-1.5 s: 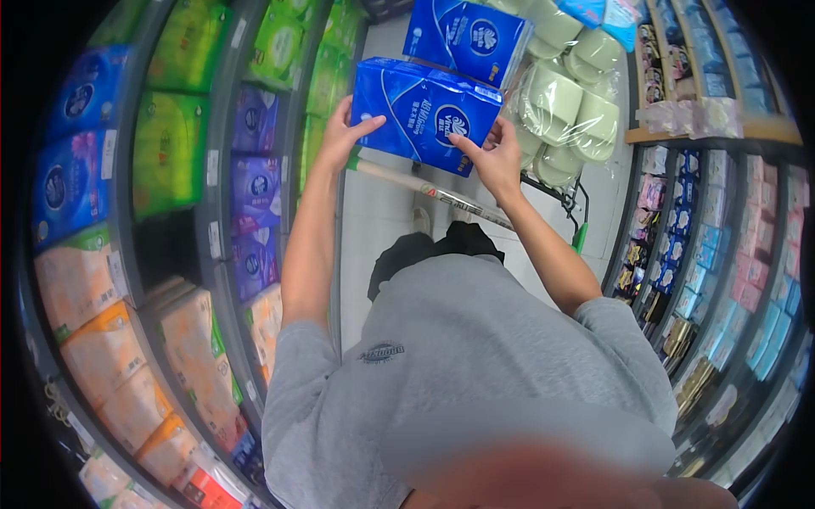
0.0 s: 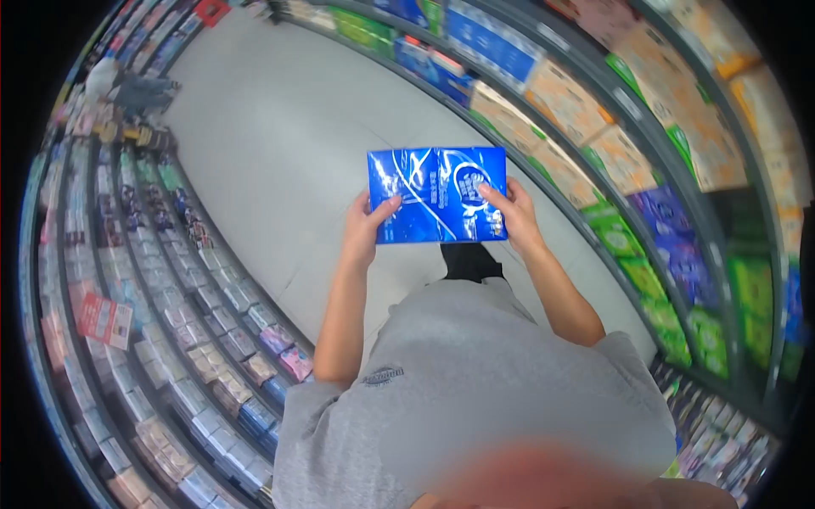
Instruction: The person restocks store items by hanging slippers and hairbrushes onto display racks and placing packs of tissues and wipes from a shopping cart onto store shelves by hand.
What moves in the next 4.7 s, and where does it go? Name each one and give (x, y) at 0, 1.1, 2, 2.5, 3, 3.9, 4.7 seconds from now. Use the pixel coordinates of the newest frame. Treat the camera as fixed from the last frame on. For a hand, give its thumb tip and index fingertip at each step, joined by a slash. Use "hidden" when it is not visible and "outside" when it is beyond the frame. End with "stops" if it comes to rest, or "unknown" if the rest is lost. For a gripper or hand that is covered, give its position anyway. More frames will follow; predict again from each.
dark blue Vinda tissue pack: (438, 195) (237, 19) outside outside hidden hidden hidden
left hand: (396, 199)/(389, 190) (217, 29)/(222, 37) outside outside unknown
right hand: (484, 188)/(488, 177) (250, 1)/(262, 5) outside unknown

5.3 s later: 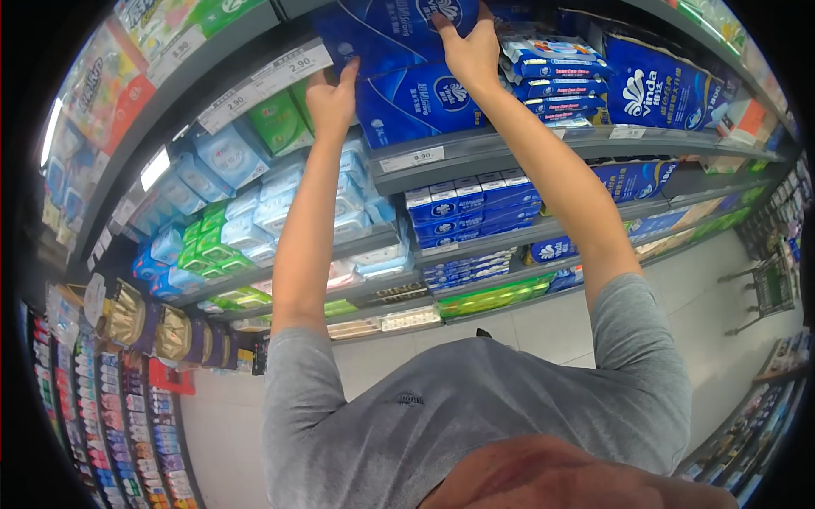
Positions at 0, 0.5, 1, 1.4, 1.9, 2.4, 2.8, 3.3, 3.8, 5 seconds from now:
left hand: (356, 62)/(332, 50) (380, 86)/(370, 57) (448, 242)/(450, 231) (386, 407)/(383, 406) (628, 334)/(625, 330) (582, 342)/(578, 343) (701, 294)/(695, 295) (676, 287)/(673, 287) (746, 270)/(743, 271) (791, 239)/(790, 237)
right hand: (442, 17)/outside (400, 68)/(413, 26) (473, 217)/(476, 201) (556, 491)/(554, 495) (640, 398)/(637, 398) (630, 456)/(628, 461) (702, 398)/(699, 400) (705, 393)/(701, 396) (762, 328)/(760, 330) (801, 265)/(800, 267)

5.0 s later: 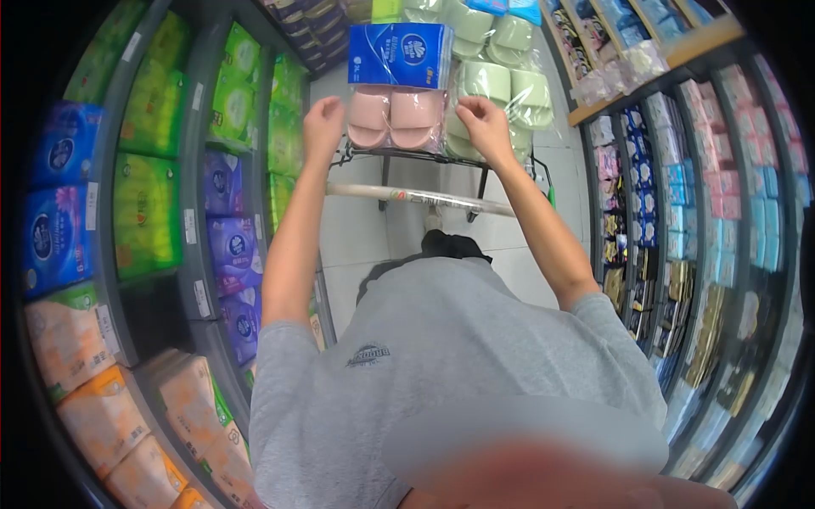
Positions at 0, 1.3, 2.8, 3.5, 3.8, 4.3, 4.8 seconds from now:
dark blue Vinda tissue pack: (397, 55) (382, 54) (368, 456) outside outside outside outside
left hand: (340, 104)/(335, 98) (344, 52)/(332, 51) (379, 481)/(374, 468) outside outside outside outside
right hand: (458, 108)/(461, 103) (418, 56)/(432, 47) (357, 448)/(351, 428) outside outside outside outside

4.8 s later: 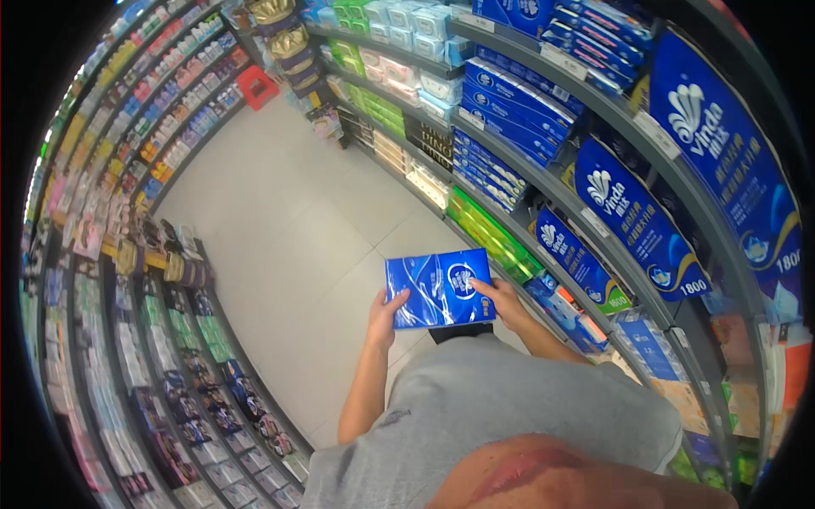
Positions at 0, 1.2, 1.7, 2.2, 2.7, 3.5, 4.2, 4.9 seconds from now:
dark blue Vinda tissue pack: (439, 289) (532, 24) (532, 27) (533, 23) (531, 25) (529, 25) (535, 31) (520, 21)
left hand: (406, 291)/(399, 282) outside outside outside outside outside (463, 1)/outside unknown
right hand: (476, 282)/(473, 285) outside (497, 0)/outside outside (508, 3)/(526, 3) (508, 4)/(528, 7) (514, 16)/(531, 13) unknown

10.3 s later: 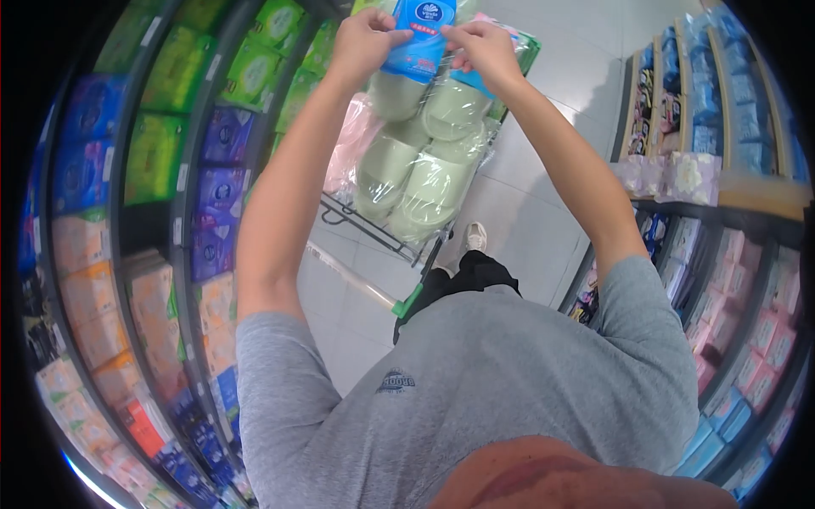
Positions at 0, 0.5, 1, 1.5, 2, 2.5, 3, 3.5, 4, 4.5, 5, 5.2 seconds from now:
light blue Vinda wet wipes packet: (419, 37) (301, 223) (328, 440) (307, 477) (276, 493) (282, 502) (275, 507) outside outside outside outside outside
left hand: (405, 40)/(391, 26) (314, 210)/(310, 194) (344, 423)/(339, 414) (320, 463)/(317, 459) (285, 485)/(285, 484) (289, 495)/(290, 493) (281, 501)/(282, 500) outside outside outside outside outside
right hand: (444, 30)/(448, 39) (330, 202)/(331, 192) (338, 419)/(341, 411) (313, 462)/(313, 455) (281, 479)/(281, 475) (283, 493)/(283, 489) (277, 498)/(277, 496) (267, 508)/(267, 507) outside outside outside outside

